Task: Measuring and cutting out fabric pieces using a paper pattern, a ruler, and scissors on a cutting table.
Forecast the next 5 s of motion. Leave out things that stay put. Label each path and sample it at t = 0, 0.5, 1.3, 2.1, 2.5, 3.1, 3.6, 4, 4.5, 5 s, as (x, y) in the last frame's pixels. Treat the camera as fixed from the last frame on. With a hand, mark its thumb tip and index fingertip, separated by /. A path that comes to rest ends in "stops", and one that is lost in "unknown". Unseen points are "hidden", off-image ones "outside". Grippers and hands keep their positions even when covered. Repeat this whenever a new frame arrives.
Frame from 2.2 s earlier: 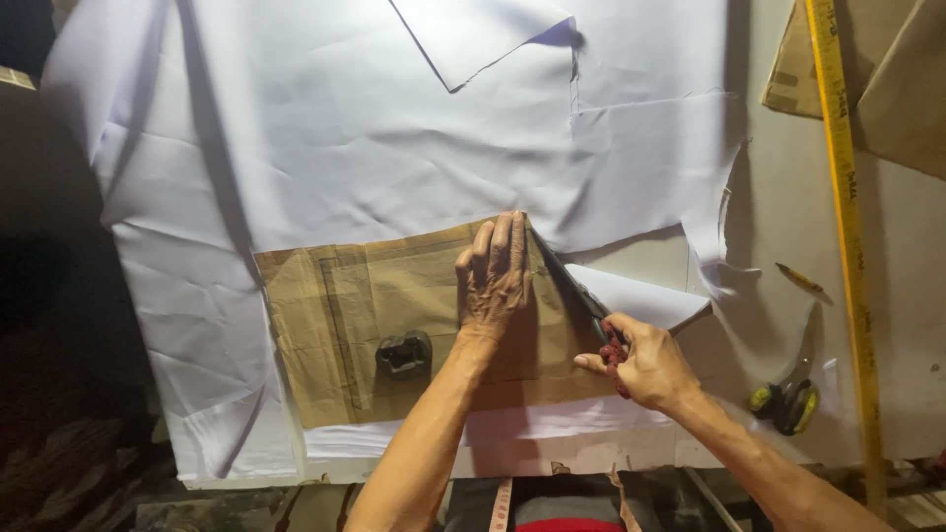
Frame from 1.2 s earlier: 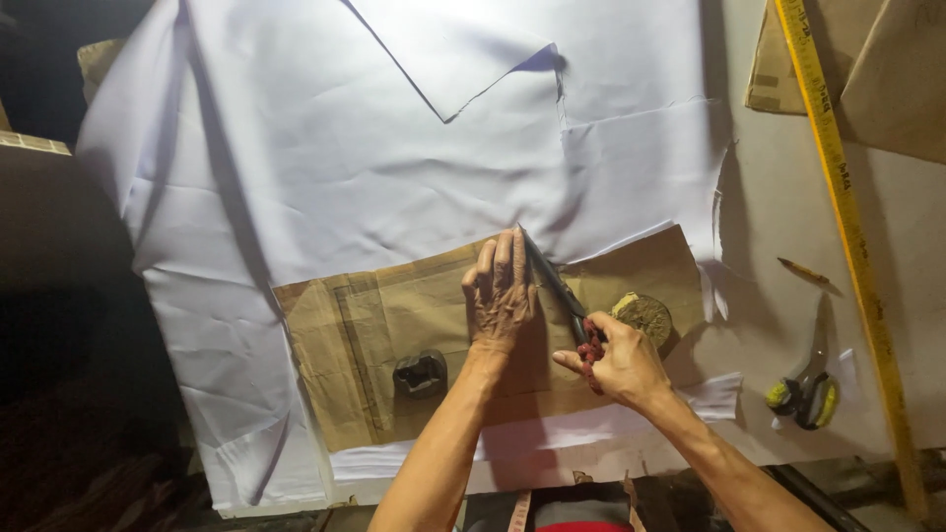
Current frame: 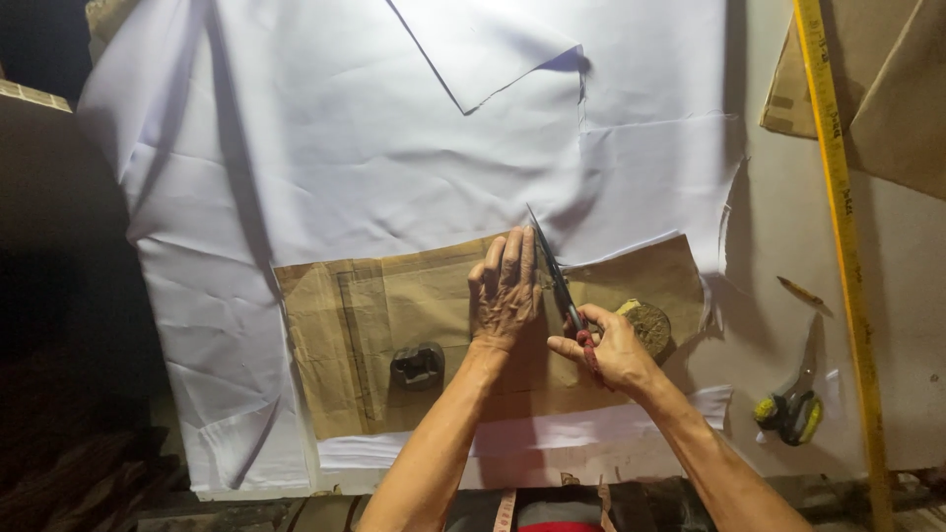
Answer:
red-handled tailor's shears: (565, 296) (565, 295) (566, 288) (578, 278) (580, 277) (611, 232) (611, 220) (592, 231) (575, 229) (584, 231)
left hand: (532, 275)/(531, 231) (531, 275)/(530, 231) (533, 274)/(531, 232) (537, 270)/(533, 230) (536, 275)/(534, 230) (532, 272)/(526, 248) (521, 284)/(520, 249) (518, 277)/(520, 262) (481, 273)/(459, 252) (479, 270)/(419, 261)
right hand: (552, 349)/(567, 335) (553, 346)/(565, 332) (551, 330)/(566, 320) (568, 319)/(584, 314) (568, 324)/(581, 313) (635, 266)/(630, 252) (653, 250)/(645, 234) (627, 268)/(624, 246) (611, 265)/(597, 245) (622, 266)/(601, 243)

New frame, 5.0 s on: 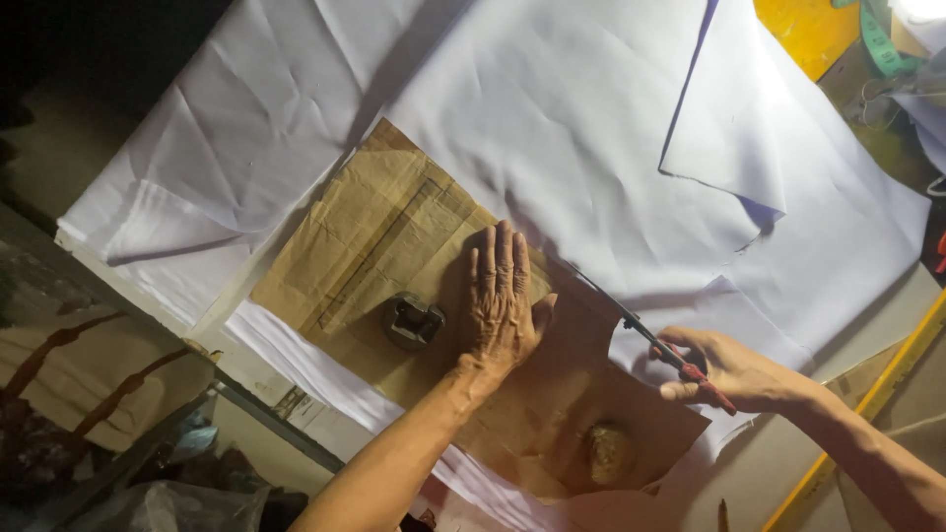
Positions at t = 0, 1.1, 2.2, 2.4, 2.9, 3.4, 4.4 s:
red-handled tailor's shears: (650, 338) (618, 310) (590, 280) (594, 278) (592, 271) (565, 250) (534, 216)
left hand: (556, 291)/(520, 236) (551, 292)/(515, 236) (453, 204)/(423, 148) (454, 207)/(418, 149) (442, 201)/(409, 145) (437, 202)/(403, 143) (436, 209)/(404, 147)
right hand: (661, 394)/(649, 358) (612, 365)/(618, 342) (591, 330)/(576, 312) (606, 330)/(616, 318) (603, 318)/(594, 300) (572, 307)/(565, 285) (547, 273)/(537, 241)

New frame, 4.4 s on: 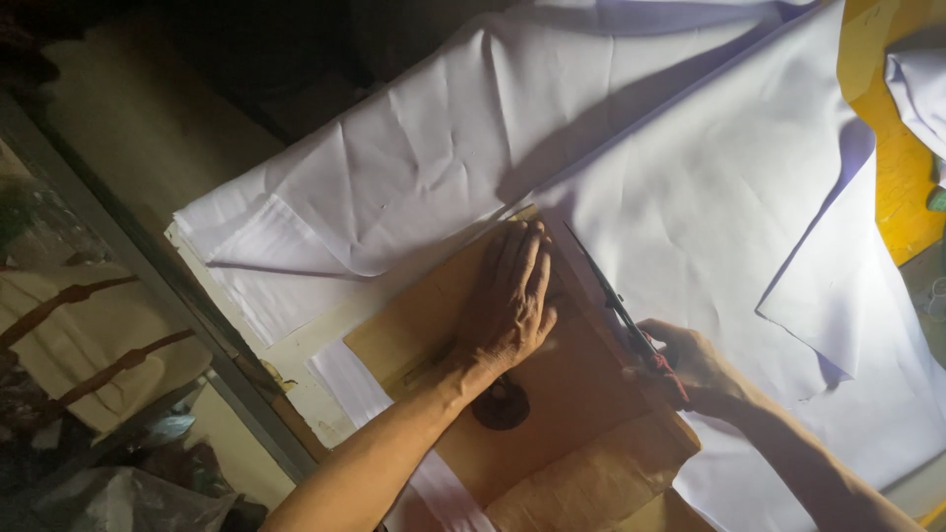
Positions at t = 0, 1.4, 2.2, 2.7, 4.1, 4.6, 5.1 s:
red-handled tailor's shears: (627, 319) (605, 282) (599, 272) (596, 267) hidden outside outside
large white fabric sheet: (668, 222) (674, 205) (675, 201) (678, 200) (722, 226) (709, 223) (696, 221)
left hand: (552, 300)/(548, 241) (490, 168)/(502, 138) (512, 145)/(532, 118) (515, 139)/(533, 117) (593, 30)/(587, 39) unknown
right hand: (632, 380)/(621, 343) (611, 342)/(608, 322) (608, 339)/(611, 313) (607, 333)/(600, 308) unknown

